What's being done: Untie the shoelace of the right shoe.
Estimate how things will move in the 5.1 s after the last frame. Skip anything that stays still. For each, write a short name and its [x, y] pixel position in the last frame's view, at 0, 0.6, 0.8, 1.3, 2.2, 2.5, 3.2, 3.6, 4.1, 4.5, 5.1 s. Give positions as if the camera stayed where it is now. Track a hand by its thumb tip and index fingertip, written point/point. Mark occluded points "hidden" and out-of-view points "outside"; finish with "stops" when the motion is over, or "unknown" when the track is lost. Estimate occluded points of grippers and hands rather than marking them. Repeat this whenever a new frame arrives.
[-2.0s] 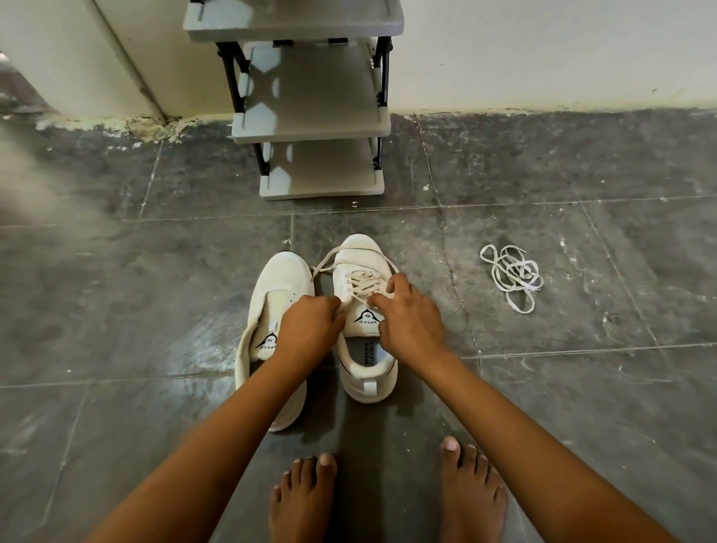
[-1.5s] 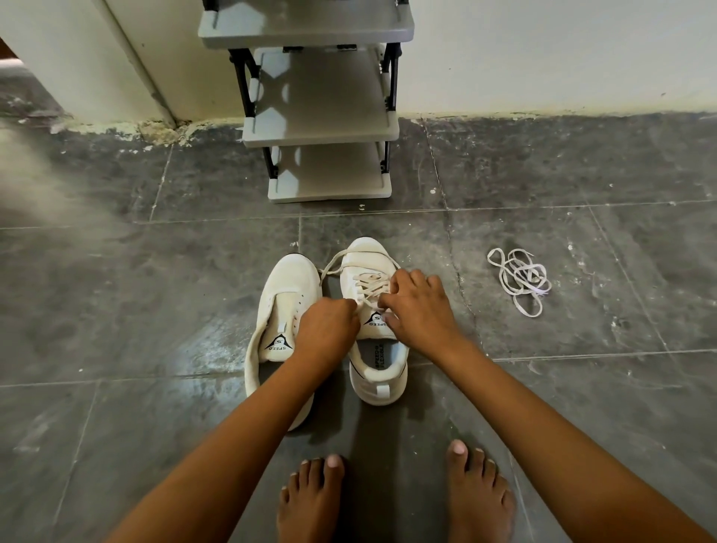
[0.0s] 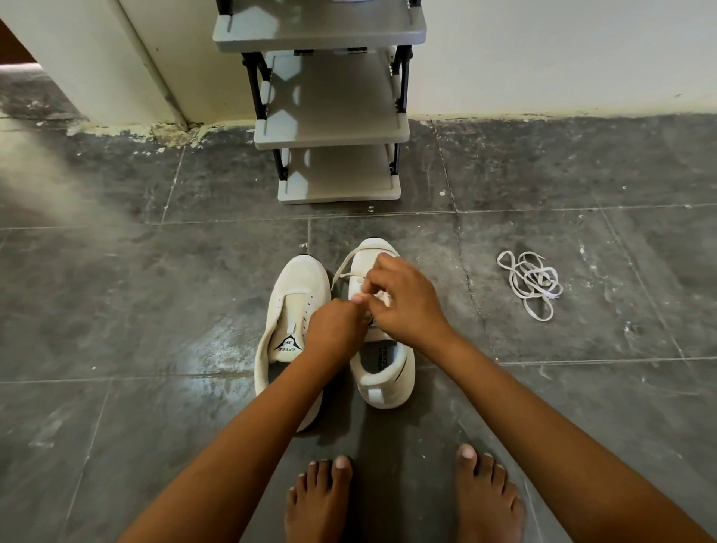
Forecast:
off-white shoelace: [362, 284] [363, 285] [361, 285] [376, 288] [376, 286] [379, 287] [381, 287] [387, 286] [390, 285] [402, 286] [399, 287]
left hand: [363, 306]/[358, 311] [363, 308]/[359, 314] [354, 310]/[344, 320] [369, 316]/[359, 318] [372, 314]/[369, 319] [377, 312]/[369, 317] [378, 318]/[369, 317] [361, 315]/[350, 323] [384, 304]/[385, 288] [405, 303]/[407, 297] [400, 300]/[397, 290]
right hand: [354, 297]/[369, 297] [370, 306]/[376, 304] [362, 286]/[368, 286] [391, 301]/[386, 297] [376, 301]/[379, 298] [387, 317]/[386, 292] [393, 280]/[392, 275] [406, 325]/[428, 279] [388, 334]/[405, 293] stops

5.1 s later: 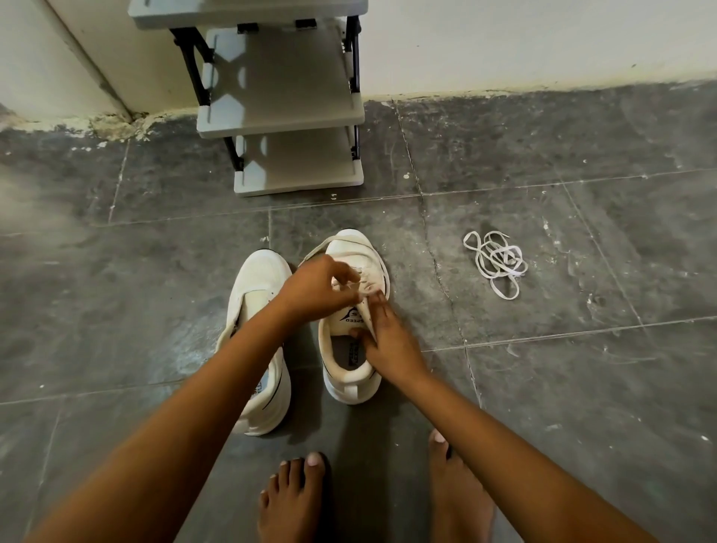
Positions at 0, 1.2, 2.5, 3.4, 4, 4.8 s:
off-white shoelace: [361, 277] [361, 271] [348, 266] [344, 275] stops
left hand: [361, 290]/[360, 280] [348, 297]/[345, 283] [335, 245]/[332, 244] [333, 307]/[326, 311] stops
right hand: [359, 328]/[369, 284] [361, 329]/[366, 284] [355, 326]/[366, 283] [346, 311]/[346, 289] [342, 263]/[339, 274] [331, 262]/[334, 264]

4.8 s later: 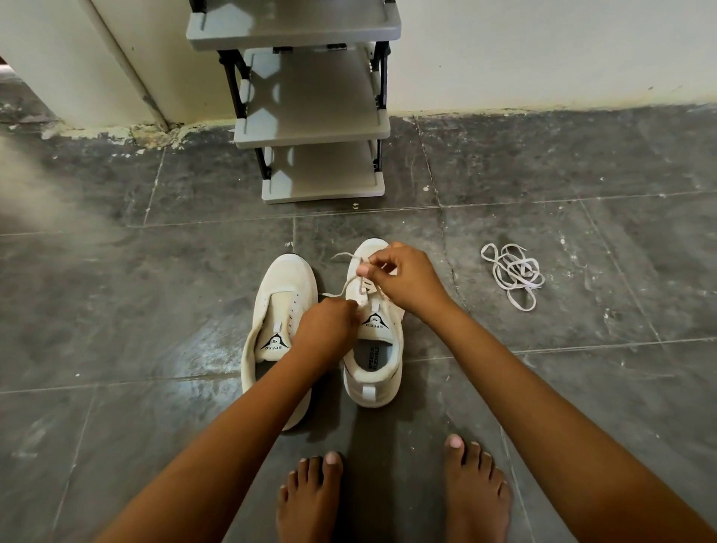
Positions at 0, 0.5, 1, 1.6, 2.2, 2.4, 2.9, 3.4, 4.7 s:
off-white shoelace: [364, 279] [367, 279] [369, 277] [367, 278] [351, 267] [373, 278] stops
left hand: [356, 309]/[348, 315] [359, 309]/[349, 317] [358, 308]/[347, 316] [366, 316]/[348, 321] [366, 315]/[355, 316] [366, 316]/[352, 318] [349, 307]/[347, 288] [356, 271]/[358, 271] [360, 287]/[356, 287]
right hand: [358, 266]/[360, 269] [372, 294]/[371, 284] [379, 308]/[377, 288] [372, 294]/[373, 278] [341, 246]/[349, 252] [380, 257]/[381, 239] [399, 310]/[416, 280] [370, 326]/[389, 286] [373, 329]/[382, 287]

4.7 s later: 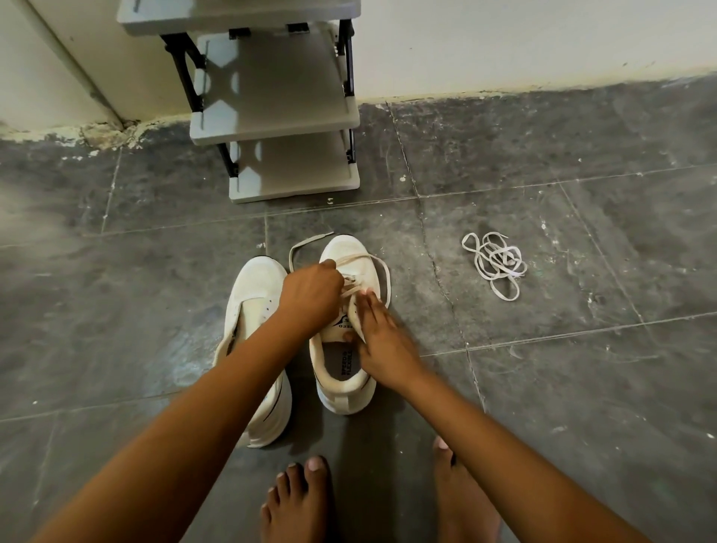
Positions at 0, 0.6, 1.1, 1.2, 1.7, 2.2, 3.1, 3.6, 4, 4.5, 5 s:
off-white shoelace: [351, 281] [348, 281] [349, 285] [348, 285] [360, 272] [367, 295] [350, 281] [370, 286] [361, 287] [355, 286] [358, 281]
left hand: [336, 288]/[332, 288] [338, 287]/[334, 284] [339, 294]/[333, 284] [342, 289]/[334, 286] [349, 279]/[353, 266] [395, 248]/[394, 254] [345, 267]/[348, 261] [373, 295]/[374, 302] [347, 310]/[342, 290] [348, 270]/[353, 276] [336, 290]/[335, 291]
right hand: [352, 332]/[359, 287] [355, 336]/[361, 286] [355, 334]/[361, 289] [353, 332]/[359, 289] [359, 333]/[369, 287] [352, 330]/[365, 287] [362, 334]/[366, 290] [365, 340]/[365, 291] [358, 334]/[364, 292] stops

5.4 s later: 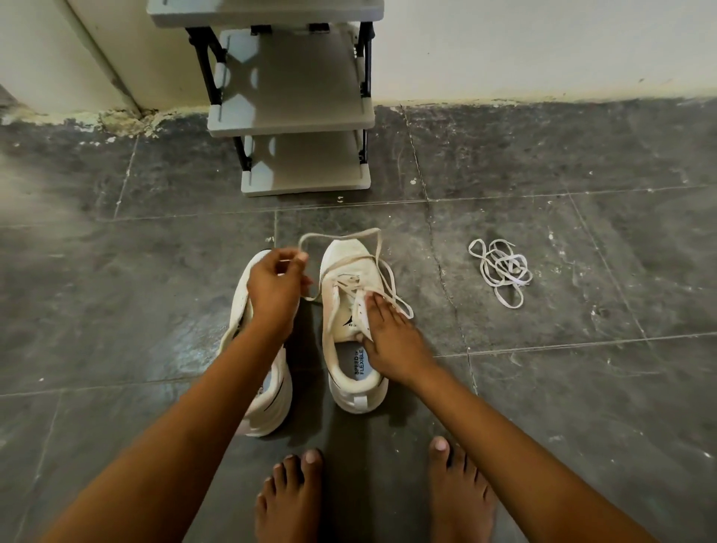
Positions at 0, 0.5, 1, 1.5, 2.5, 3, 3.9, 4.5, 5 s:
off-white shoelace: [347, 269] [348, 276] [349, 276] [345, 277] [346, 279] [348, 281] [340, 285] [340, 285] [330, 276]
left hand: [300, 254]/[300, 251] [339, 306]/[333, 286] [329, 312]/[327, 311] [335, 311]/[332, 307] [340, 301]/[332, 305] [339, 304]/[329, 311] [349, 309]/[336, 312] [349, 308]/[338, 303] [324, 308]/[323, 305]
right hand: [358, 330]/[368, 288] [354, 317]/[354, 277] [355, 309]/[346, 292] [342, 286]/[346, 288] [359, 290]/[358, 281] [355, 301]/[356, 288] [352, 297]/[357, 282] [355, 294]/[357, 287] [337, 267]/[336, 268]

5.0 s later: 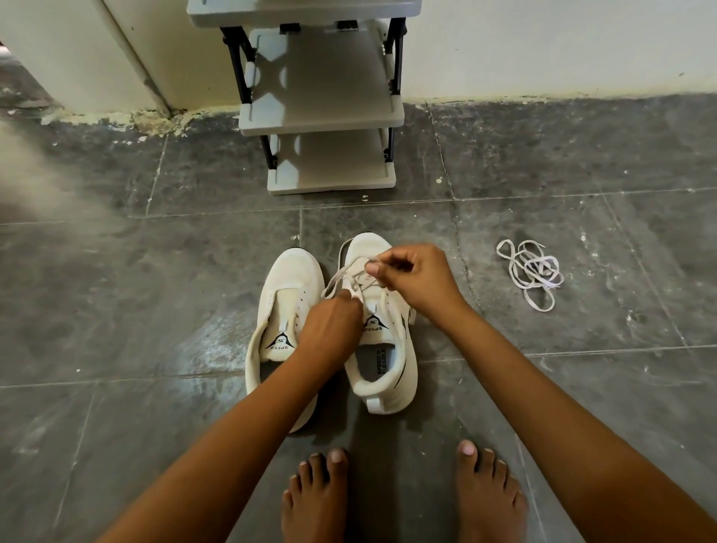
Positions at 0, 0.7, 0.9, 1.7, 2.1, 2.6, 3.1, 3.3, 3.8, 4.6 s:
off-white shoelace: [361, 275] [377, 282] [372, 284] [371, 280] [374, 276] [381, 282] [395, 290] [391, 285] [391, 287] [382, 289]
left hand: [352, 307]/[350, 304] [357, 309]/[359, 304] [365, 309]/[362, 305] [369, 316]/[368, 312] [372, 310]/[367, 303] [371, 300]/[379, 279] [388, 295]/[381, 294] [388, 288]/[389, 294] [390, 282]/[395, 285] [383, 268]/[384, 269]
right hand: [368, 266]/[367, 267] [387, 293]/[388, 283] [384, 289]/[390, 289] [387, 288]/[390, 288] [388, 272]/[397, 251] [389, 320]/[400, 293] [370, 340]/[399, 293] [370, 340]/[398, 292] [371, 339]/[391, 294] [367, 341]/[390, 293]

